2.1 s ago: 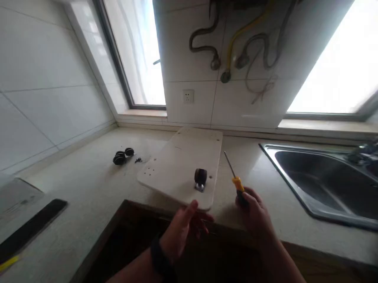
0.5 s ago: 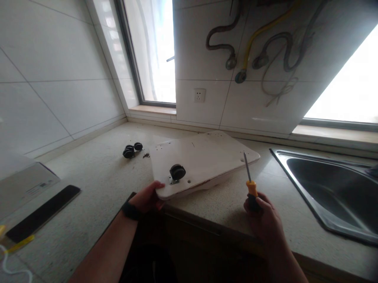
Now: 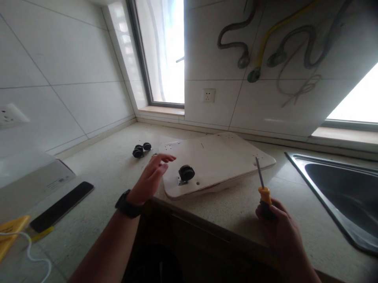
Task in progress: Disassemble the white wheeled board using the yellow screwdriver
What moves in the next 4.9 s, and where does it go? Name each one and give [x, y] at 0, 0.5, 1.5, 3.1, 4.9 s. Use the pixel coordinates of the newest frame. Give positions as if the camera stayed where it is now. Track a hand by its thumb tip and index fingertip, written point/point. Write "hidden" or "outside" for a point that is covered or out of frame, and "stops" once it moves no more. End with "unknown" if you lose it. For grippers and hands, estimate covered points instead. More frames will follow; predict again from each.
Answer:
white wheeled board: [213, 161] [213, 161] [213, 161] [242, 174] [244, 172]
yellow and black screwdriver: [265, 193] [263, 194] [293, 177] hidden [213, 150]
left hand: [166, 163]/[173, 161] [188, 167]/[195, 172] [165, 181]/[163, 173] [178, 173]/[181, 162] unknown
right hand: [267, 204]/[267, 200] [266, 205]/[266, 200] [278, 175]/[282, 176] unknown

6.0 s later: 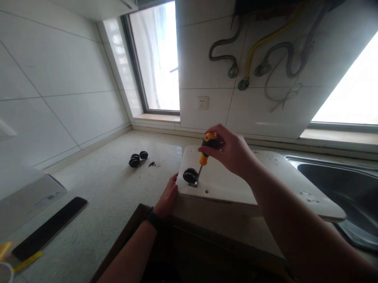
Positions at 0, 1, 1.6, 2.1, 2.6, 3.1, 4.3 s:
left hand: [177, 183]/[178, 171] [190, 200]/[179, 171] stops
right hand: [198, 151]/[206, 137] [204, 145]/[205, 132] [206, 143]/[206, 135] [202, 145]/[207, 140] [206, 150]/[202, 137] [206, 143]/[204, 131] [211, 140]/[214, 131]

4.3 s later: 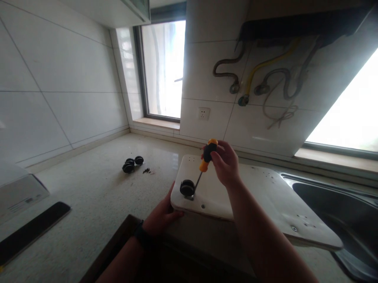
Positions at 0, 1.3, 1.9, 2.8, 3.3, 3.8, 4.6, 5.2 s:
right hand: [211, 154]/[214, 145] [211, 157]/[211, 148] [208, 158]/[210, 148] [204, 162]/[214, 153] [203, 163]/[213, 151] [204, 160]/[212, 148] stops

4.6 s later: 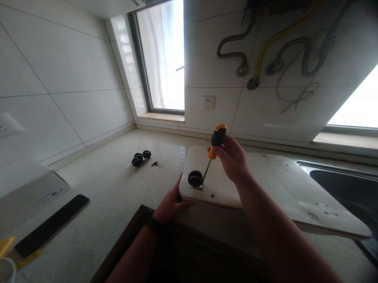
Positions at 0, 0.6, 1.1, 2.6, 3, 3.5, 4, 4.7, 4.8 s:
yellow and black screwdriver: [213, 153] [213, 152] [215, 152] [226, 145] [228, 145] [228, 145] [227, 146] [230, 150] [227, 150]
small dark screw: hidden hidden hidden [200, 175] [153, 167] [150, 164] [153, 166] hidden hidden
left hand: [192, 204]/[185, 173] [193, 204]/[185, 172] [192, 203]/[185, 172] [196, 180]/[195, 182] [156, 167]/[154, 168] [150, 163]/[150, 165] [153, 167]/[153, 167] [174, 184]/[177, 194] [176, 187]/[180, 203]
right hand: [213, 149]/[217, 137] [214, 149]/[218, 135] [214, 147]/[221, 135] [233, 137]/[237, 136] [236, 136]/[239, 137] [235, 137]/[239, 138] [233, 137]/[237, 138] [234, 140]/[238, 137] [231, 140]/[236, 137]

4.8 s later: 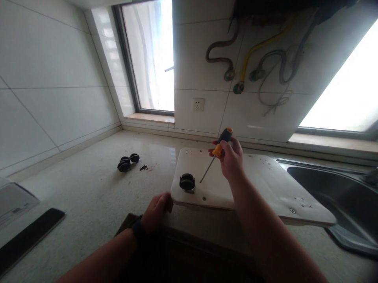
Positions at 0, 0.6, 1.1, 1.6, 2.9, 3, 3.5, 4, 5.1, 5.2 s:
yellow and black screwdriver: [217, 152] [208, 157] [205, 159] [201, 164] [195, 167] [199, 166] [198, 169] [197, 168] [208, 168] [207, 168]
right hand: [221, 142]/[225, 138] [208, 149]/[219, 135] [206, 152]/[220, 136] [199, 158]/[219, 140] [200, 160]/[200, 153] [194, 155]/[206, 152] [198, 168]/[201, 156] [204, 170]/[200, 160] [202, 155]/[221, 157] [207, 161]/[220, 157]

